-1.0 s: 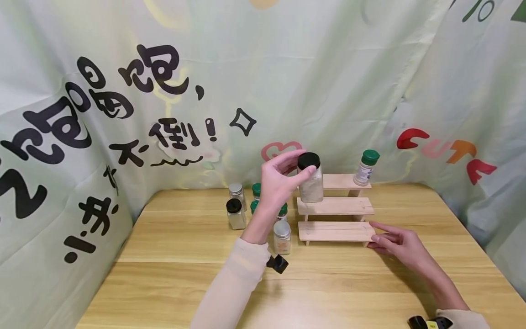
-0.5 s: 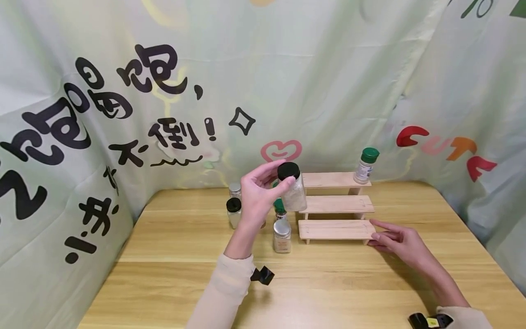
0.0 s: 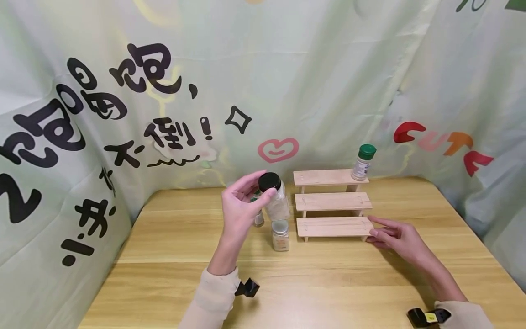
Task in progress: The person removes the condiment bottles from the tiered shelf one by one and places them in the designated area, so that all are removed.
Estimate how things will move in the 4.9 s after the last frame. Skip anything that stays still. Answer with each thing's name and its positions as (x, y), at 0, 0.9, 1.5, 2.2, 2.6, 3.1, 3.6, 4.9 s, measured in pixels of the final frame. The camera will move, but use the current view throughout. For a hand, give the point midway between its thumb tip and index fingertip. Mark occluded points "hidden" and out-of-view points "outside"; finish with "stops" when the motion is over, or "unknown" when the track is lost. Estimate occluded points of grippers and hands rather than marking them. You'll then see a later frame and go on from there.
square glass jar with black lid: (275, 197) (247, 223) (252, 232) stops
left hand: (274, 182) (249, 211) (253, 222) (256, 225) (256, 223) (269, 212) (303, 205) (334, 176)

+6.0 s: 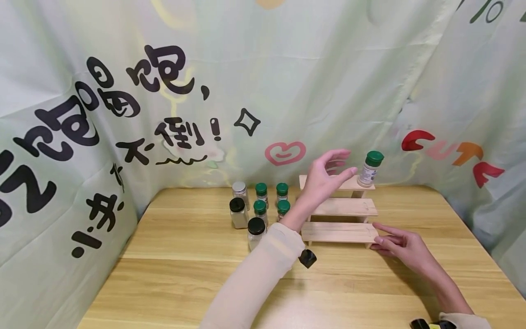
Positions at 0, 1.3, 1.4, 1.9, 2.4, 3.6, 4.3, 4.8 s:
green-capped spice bottle with white and blue label: (370, 169) (370, 169) (370, 170) (370, 171) (366, 171) (356, 179) (342, 189) (326, 196)
left hand: (359, 161) (379, 156) (381, 156) (384, 159) (379, 158) (367, 168) (351, 176) (333, 182)

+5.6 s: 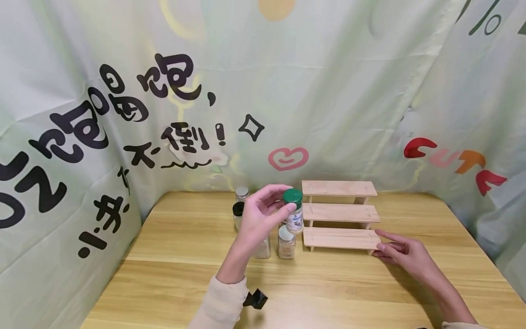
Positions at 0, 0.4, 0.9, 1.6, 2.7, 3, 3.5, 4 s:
green-capped spice bottle with white and blue label: (294, 211) (279, 217) (260, 222) (242, 226) (237, 238) stops
left hand: (298, 199) (281, 205) (261, 212) (241, 217) (237, 232) (238, 235) stops

